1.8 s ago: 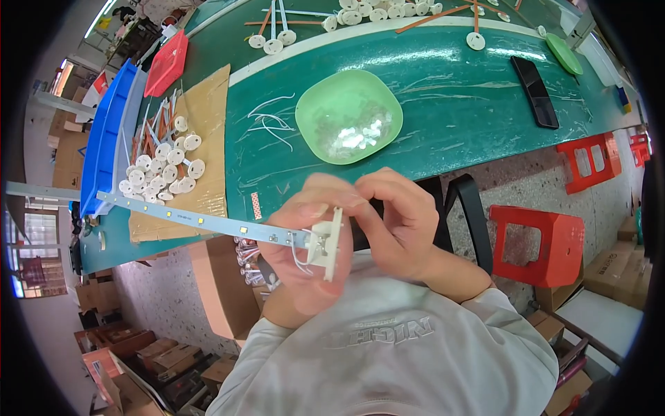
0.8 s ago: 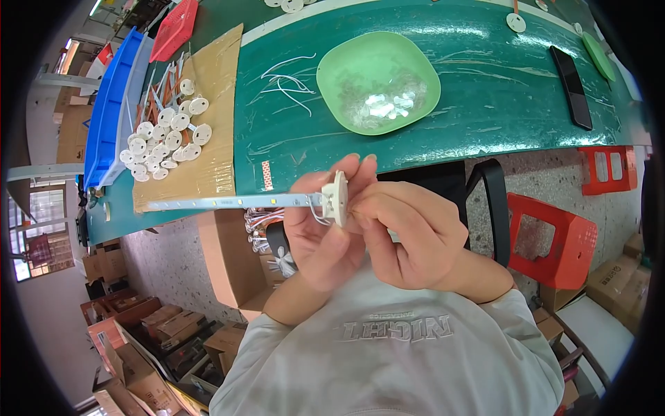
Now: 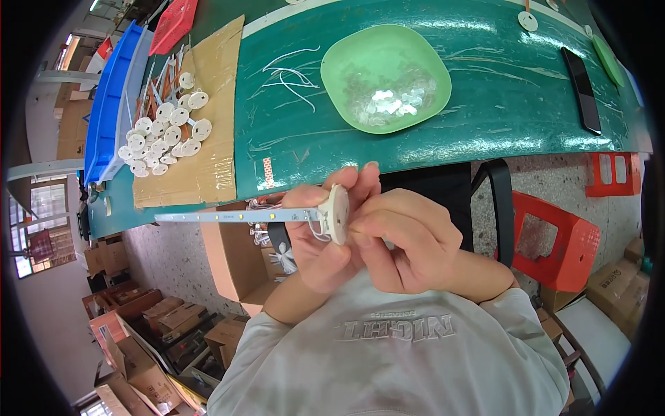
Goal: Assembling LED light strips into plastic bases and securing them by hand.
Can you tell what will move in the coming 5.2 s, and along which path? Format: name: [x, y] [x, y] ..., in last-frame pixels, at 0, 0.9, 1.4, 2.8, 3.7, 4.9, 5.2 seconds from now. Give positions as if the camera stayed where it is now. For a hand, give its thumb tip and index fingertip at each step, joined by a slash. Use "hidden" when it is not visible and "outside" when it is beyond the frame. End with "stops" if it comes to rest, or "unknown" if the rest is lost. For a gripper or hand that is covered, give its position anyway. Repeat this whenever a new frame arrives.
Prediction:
LED strip with round white base: [262, 215] [237, 191] [186, 134] hidden hidden hidden hidden
LED strip with round white base: outside outside outside outside [310, 133] [266, 124] [241, 120]
left hand: [344, 263]/[312, 192] [341, 225]/[325, 161] [235, 157]/[234, 132] [228, 147]/[240, 151] [387, 253]/[398, 201] [347, 202]/[351, 161] [299, 158]/[304, 129]
right hand: [368, 223]/[368, 218] [360, 194]/[353, 187] [393, 156]/[400, 152] outside [410, 237]/[412, 232] [395, 171]/[378, 166] [387, 64]/[370, 55]

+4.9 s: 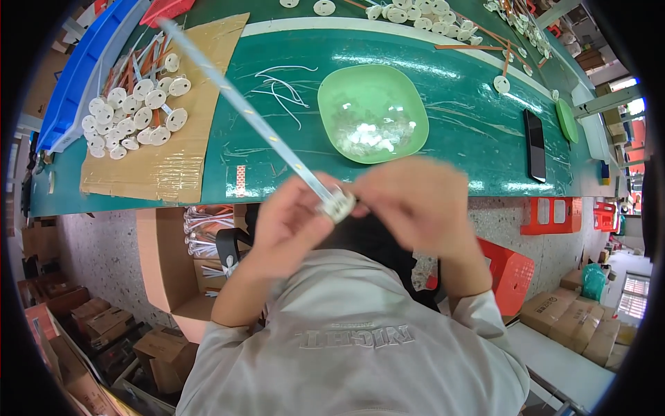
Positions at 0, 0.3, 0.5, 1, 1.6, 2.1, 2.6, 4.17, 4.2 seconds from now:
LED strip with round white base: [265, 130] [231, 114] [230, 109] [225, 109] [260, 228] [266, 258] [275, 257] [203, 185] [185, 158]
small clear plastic tab: hidden hidden hidden [371, 113] [335, 240] hidden hidden hidden hidden
left hand: [329, 219]/[337, 182] [286, 171]/[293, 143] [280, 178]/[296, 145] [290, 181]/[299, 149] [322, 260]/[302, 206] [345, 252]/[338, 205] [335, 287]/[335, 232] [269, 206]/[249, 152] [243, 184]/[223, 138]
right hand: [375, 197]/[365, 190] [376, 100]/[363, 88] [371, 100]/[360, 89] [387, 116]/[379, 111] [352, 237]/[355, 230] [364, 243]/[368, 242] [357, 260]/[364, 257] [377, 226]/[380, 224] [387, 218]/[390, 217]

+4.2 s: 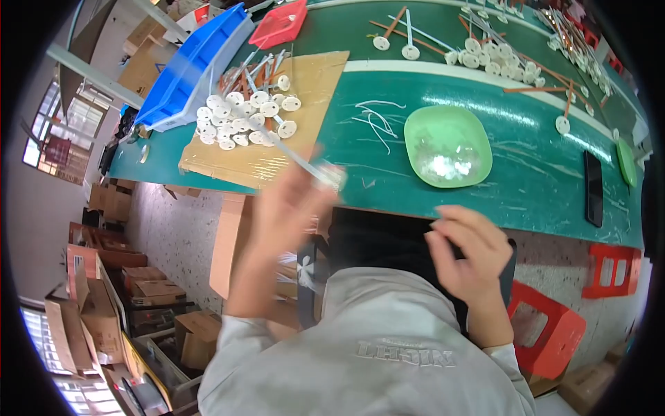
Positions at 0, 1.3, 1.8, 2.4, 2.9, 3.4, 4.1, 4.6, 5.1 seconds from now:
LED strip with round white base: [392, 28] [392, 28] [398, 23] [420, 73] [359, 173] [379, 198] [382, 181] [341, 131] [313, 128]
left hand: [335, 184]/[323, 149] [241, 160]/[241, 142] [309, 152]/[312, 159] [307, 140]/[310, 148] [411, 270]/[421, 221] [401, 280]/[418, 241] [401, 262]/[416, 230] [396, 201]/[395, 166] [391, 198]/[387, 165]
right hand: [445, 229]/[447, 225] [426, 71]/[426, 63] [395, 53]/[383, 54] [424, 92]/[418, 67] [403, 265]/[420, 257] [409, 282]/[420, 264] [429, 258]/[426, 246] [437, 182]/[431, 170] [432, 134]/[426, 125]

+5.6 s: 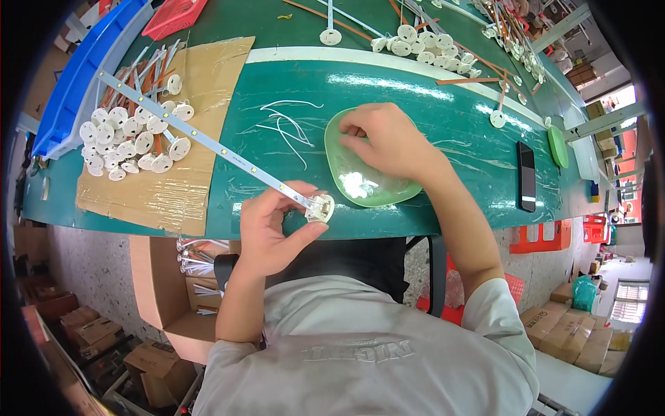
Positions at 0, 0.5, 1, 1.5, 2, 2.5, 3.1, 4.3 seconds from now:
small clear plastic tab: hidden hidden hidden hidden [352, 125] [399, 1] hidden outside
left hand: [325, 226]/[314, 187] [323, 220]/[314, 186] [320, 224]/[312, 193] [323, 220]/[315, 191] [315, 211]/[303, 179] unknown
right hand: [354, 139]/[351, 131] [356, 144]/[355, 136] [362, 141]/[358, 136] [367, 158]/[368, 155] [367, 125]/[357, 121] [411, 20]/outside [381, 4]/outside outside

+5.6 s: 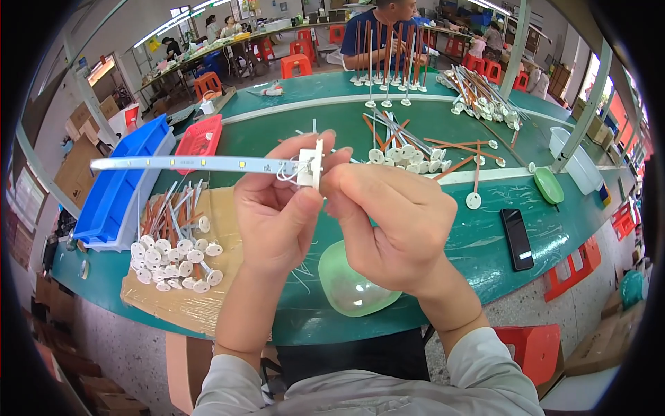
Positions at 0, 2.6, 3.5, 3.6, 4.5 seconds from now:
LED strip with round white base: [218, 164] [129, 164] [158, 153] [150, 161] [135, 214]
left hand: [312, 195]/[308, 131] [124, 185]/[149, 139] [185, 172]/[191, 132] [199, 179]/[196, 153] [158, 231]/[149, 231]
right hand: [335, 188]/[337, 176] [413, 322]/[440, 328] [467, 345]/[492, 326] [452, 363]/[471, 340] [554, 342]/[548, 308]

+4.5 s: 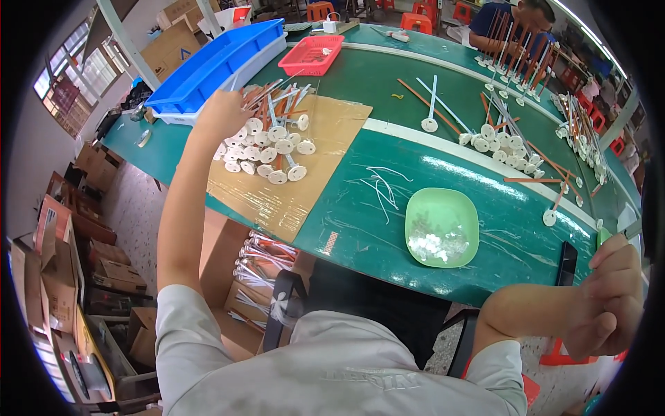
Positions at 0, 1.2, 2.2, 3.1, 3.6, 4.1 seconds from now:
LED strip with round white base: [432, 105] [433, 98] [423, 126] [409, 131] stops
left hand: [253, 111]/[242, 109] [426, 166]/[424, 141] [429, 190]/[442, 165] [428, 188]/[432, 182] [432, 188]/[434, 181] [438, 184]/[438, 179]
right hand: [605, 334]/[598, 315] [441, 131]/[438, 123] [436, 197]/[434, 190] [460, 224]/[454, 217] [454, 230]/[452, 227] [455, 212]/[453, 206]

